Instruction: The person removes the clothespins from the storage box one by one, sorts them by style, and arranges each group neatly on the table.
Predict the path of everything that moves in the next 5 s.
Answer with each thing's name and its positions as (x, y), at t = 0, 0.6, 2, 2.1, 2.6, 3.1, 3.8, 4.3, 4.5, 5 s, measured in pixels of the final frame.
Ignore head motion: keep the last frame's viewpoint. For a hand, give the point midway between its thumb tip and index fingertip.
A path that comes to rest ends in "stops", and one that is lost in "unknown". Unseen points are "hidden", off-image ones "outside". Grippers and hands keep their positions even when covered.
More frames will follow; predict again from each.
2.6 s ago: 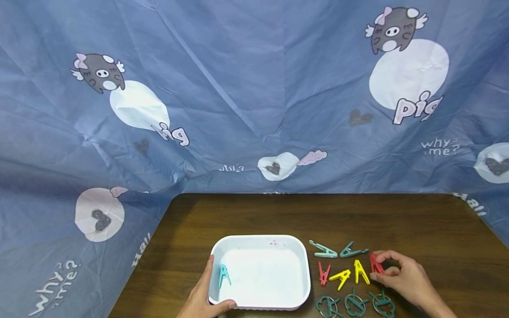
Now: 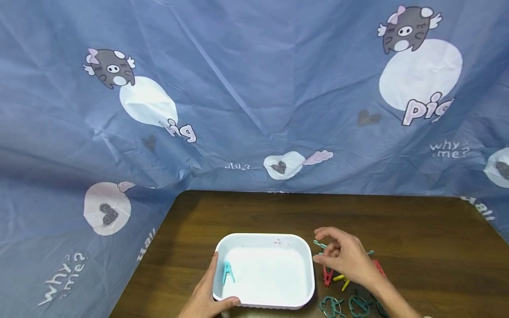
right hand: (308, 245) (263, 250) (232, 260) (232, 260) (230, 265) (229, 266) (227, 267) stops

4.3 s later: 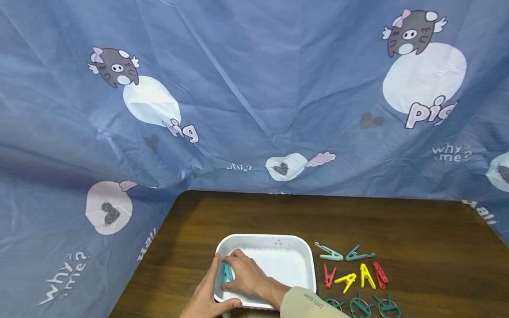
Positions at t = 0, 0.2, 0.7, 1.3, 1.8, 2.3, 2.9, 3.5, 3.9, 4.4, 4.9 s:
light blue plastic clothespin: (227, 272) (228, 272) (228, 271) (232, 264) (244, 259) (250, 253) (265, 248) (293, 242) (317, 238) (346, 238) (380, 240)
right hand: (222, 269) (223, 269) (224, 268) (228, 262) (238, 255) (244, 250) (258, 244) (283, 238) (306, 235) (334, 233) (364, 235)

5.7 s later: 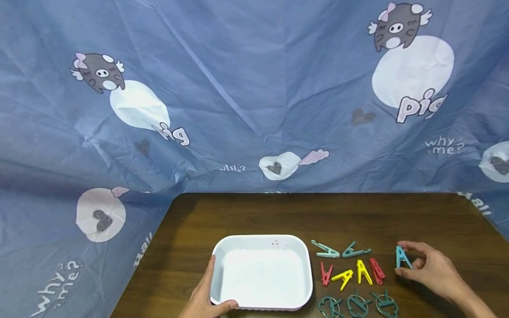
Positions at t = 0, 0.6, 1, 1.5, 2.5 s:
light blue plastic clothespin: (402, 257) (397, 266) (393, 268) stops
right hand: (387, 251) (382, 259) (379, 261) (380, 260) (402, 254)

